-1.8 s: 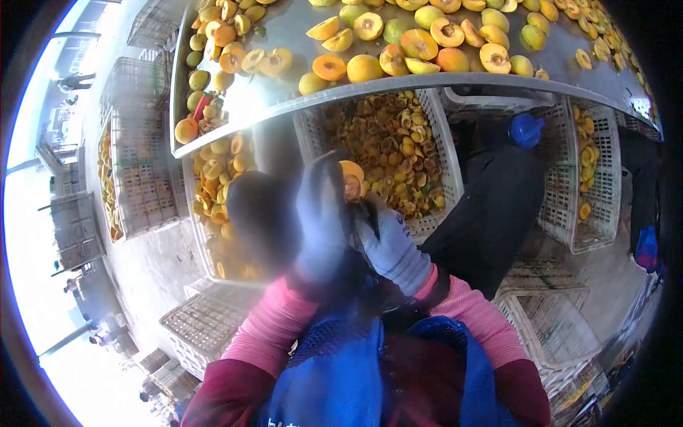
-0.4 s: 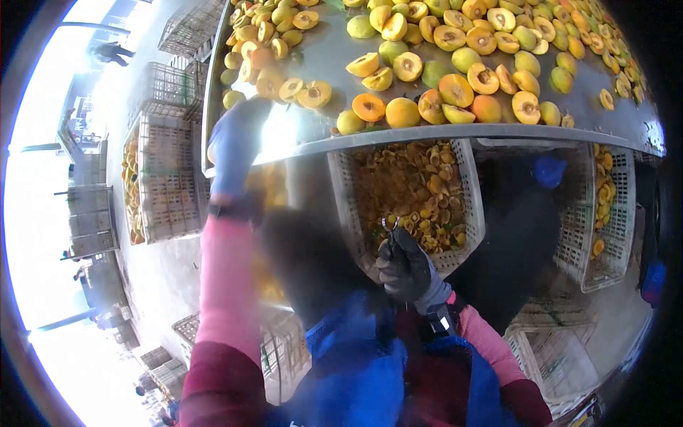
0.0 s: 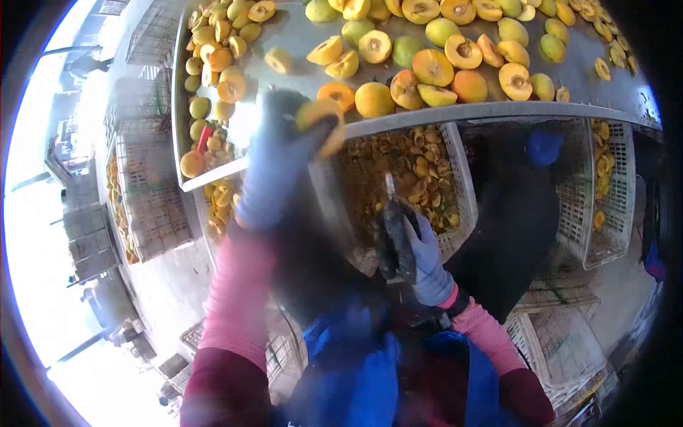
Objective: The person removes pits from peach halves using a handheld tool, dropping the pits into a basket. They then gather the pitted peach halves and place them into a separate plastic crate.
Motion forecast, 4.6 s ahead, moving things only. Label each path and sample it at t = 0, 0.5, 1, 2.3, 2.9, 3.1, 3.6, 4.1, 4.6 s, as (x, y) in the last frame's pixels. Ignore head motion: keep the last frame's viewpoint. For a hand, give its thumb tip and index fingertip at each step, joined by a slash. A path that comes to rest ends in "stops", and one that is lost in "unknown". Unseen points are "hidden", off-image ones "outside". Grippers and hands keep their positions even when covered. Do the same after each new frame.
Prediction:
metal pitting tool: (391, 194) (370, 242) (378, 263) (374, 214) (376, 188) (368, 188) (374, 209) (371, 245) (379, 247)
yellow peach half: (321, 126) (366, 211) (380, 227) hidden hidden hidden hidden hidden hidden
yellow-orange peach half: (232, 84) (232, 84) (232, 84) (228, 81) (306, 186) (345, 215) (338, 226) (347, 229) (364, 232)
left hand: (324, 117)/(306, 106) (339, 206)/(351, 187) (372, 221)/(381, 212) (247, 95)/(226, 69) (327, 205)/(302, 157) (345, 241)/(334, 178) (325, 212)/(343, 199) (321, 222)/(338, 200) (347, 221)/(351, 207)
right hand: (385, 229)/(379, 217) (367, 249)/(373, 229) (388, 267)/(375, 283) (383, 217)/(372, 239) (380, 191)/(365, 204) (360, 202)/(355, 208) (368, 232)/(366, 217) (361, 262)/(370, 251) (375, 259)/(378, 237)

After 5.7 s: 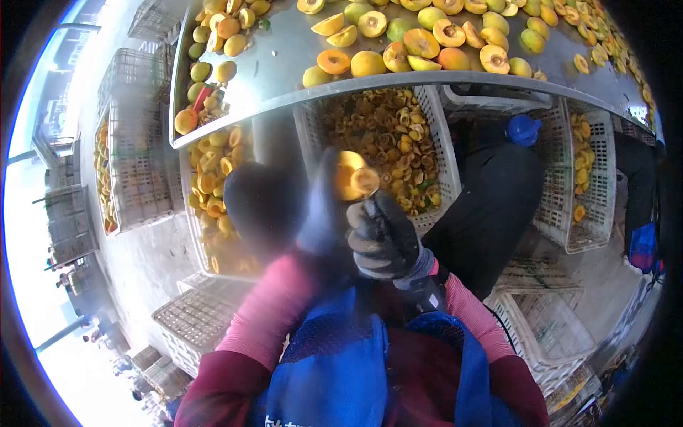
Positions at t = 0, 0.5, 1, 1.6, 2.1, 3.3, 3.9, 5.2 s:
metal pitting tool: (369, 201) (379, 178) (385, 136) (371, 183) (393, 181) (372, 168) (371, 184) (375, 199)
orange peach half: (334, 62) (334, 62) (350, 98) (379, 155) (245, 167) hidden hidden hidden
greenish peach half: (317, 77) (317, 77) (317, 77) (317, 77) (317, 77) (365, 141) (374, 156) hidden
left hand: (333, 157)/(352, 161) (303, 72)/(291, 54) (353, 85)/(348, 78) (378, 145)/(380, 121) (240, 144)/(232, 133) (354, 124)/(369, 121) (374, 147)/(377, 131) (235, 165)/(215, 162)
right hand: (379, 191)/(367, 219) (389, 174)/(374, 206) (391, 156)/(379, 144) (375, 187)/(355, 197) (399, 182)/(386, 206) (369, 180)/(372, 163) (370, 198)/(361, 186) (372, 202)/(373, 212)

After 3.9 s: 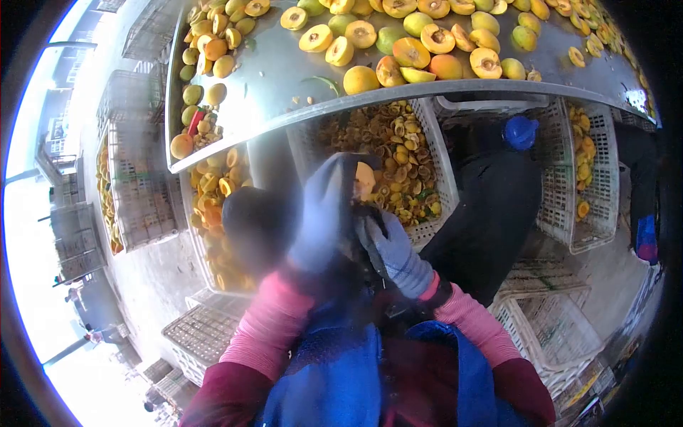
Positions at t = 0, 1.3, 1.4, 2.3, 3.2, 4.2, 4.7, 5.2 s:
metal pitting tool: (360, 208) (371, 215) (364, 213) (348, 213) (344, 205) (338, 192) hidden hidden
left hand: (358, 173)/(362, 156) (233, 186)/(213, 183) (231, 182)/(211, 175) (250, 178)/(238, 160) (203, 174)/(192, 166) (206, 164)/(196, 158) (217, 166)/(223, 167) (211, 159)/(209, 159)
right hand: (358, 224)/(350, 210) (368, 218)/(370, 228) (359, 226)/(361, 226) (353, 216)/(342, 227) (350, 216)/(336, 220) (342, 214)/(341, 202) (353, 251)/(350, 208) (353, 221)/(351, 205)

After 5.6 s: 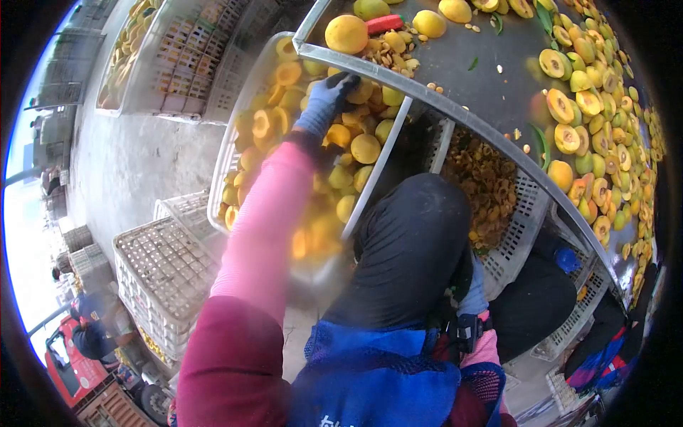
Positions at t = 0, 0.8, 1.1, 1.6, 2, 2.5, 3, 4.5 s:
metal pitting tool: hidden hidden hidden hidden hidden hidden (467, 230) (472, 246)
left hand: (357, 79)/(354, 75) (294, 112)/(262, 94) (279, 117)/(267, 98) (274, 78)/(252, 66) (269, 96)/(258, 73) (299, 142)/(284, 106) (290, 149)/(284, 117) (304, 200)/(289, 184)
right hand: (457, 257)/(458, 242) (464, 258)/(462, 242) (463, 249)/(452, 238) (451, 248)/(450, 234) (457, 242)/(446, 230) (467, 247)/(461, 234) (456, 247)/(452, 243) (455, 267)/(455, 260)

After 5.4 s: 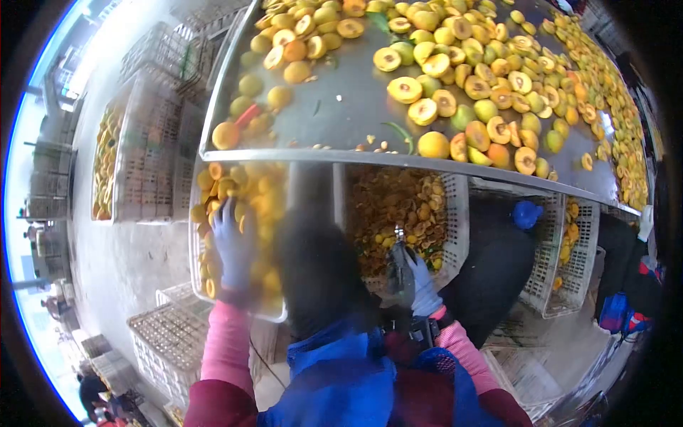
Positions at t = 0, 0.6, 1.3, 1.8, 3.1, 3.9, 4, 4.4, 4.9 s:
metal pitting tool: (399, 239) (445, 208) (401, 252) (414, 270) (420, 237) (397, 275) (397, 275) (397, 275) (401, 288)
yellow peach half: (404, 90) (412, 127) (402, 228) (360, 246) hidden hidden hidden hidden hidden
yellow-green peach half: (423, 111) (423, 111) (423, 111) (423, 111) (397, 231) (393, 254) (392, 254) (395, 254) (404, 262)
left hand: (251, 211)/(232, 198) (426, 126)/(414, 111) (406, 213)/(405, 207) (332, 242)/(346, 238) (397, 218)/(402, 219) (395, 241)/(398, 248) (393, 247)/(395, 244) (396, 245)/(397, 238) (407, 253)/(410, 250)
right hand: (395, 261)/(390, 250) (442, 225)/(432, 216) (402, 262)/(397, 248) (424, 264)/(414, 293) (417, 256)/(419, 245) (397, 283)/(387, 270) (397, 283)/(384, 275) (395, 287)/(396, 267) (409, 280)/(396, 304)

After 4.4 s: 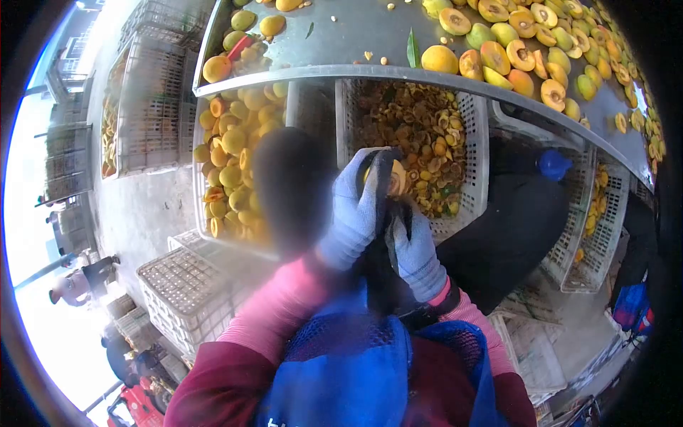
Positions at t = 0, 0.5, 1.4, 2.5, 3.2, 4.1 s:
metal pitting tool: (393, 205) (394, 220) (426, 174) (411, 183) (401, 209) (406, 209)
yellow-green peach half: (388, 177) (400, 188) hidden hidden hidden hidden
large golden peach half: (440, 60) (440, 60) (451, 58) (391, 172) (385, 183) (369, 195)
left hand: (385, 161)/(390, 155) (399, 173)/(407, 172) (459, 68)/(438, 41) (390, 160)/(390, 143) (381, 184)/(384, 163) (377, 197)/(371, 181)
right hand: (388, 219)/(392, 196) (404, 210)/(386, 240) (430, 176)/(411, 191) (401, 206)/(409, 184) (395, 227)/(386, 210) (401, 230)/(398, 220)

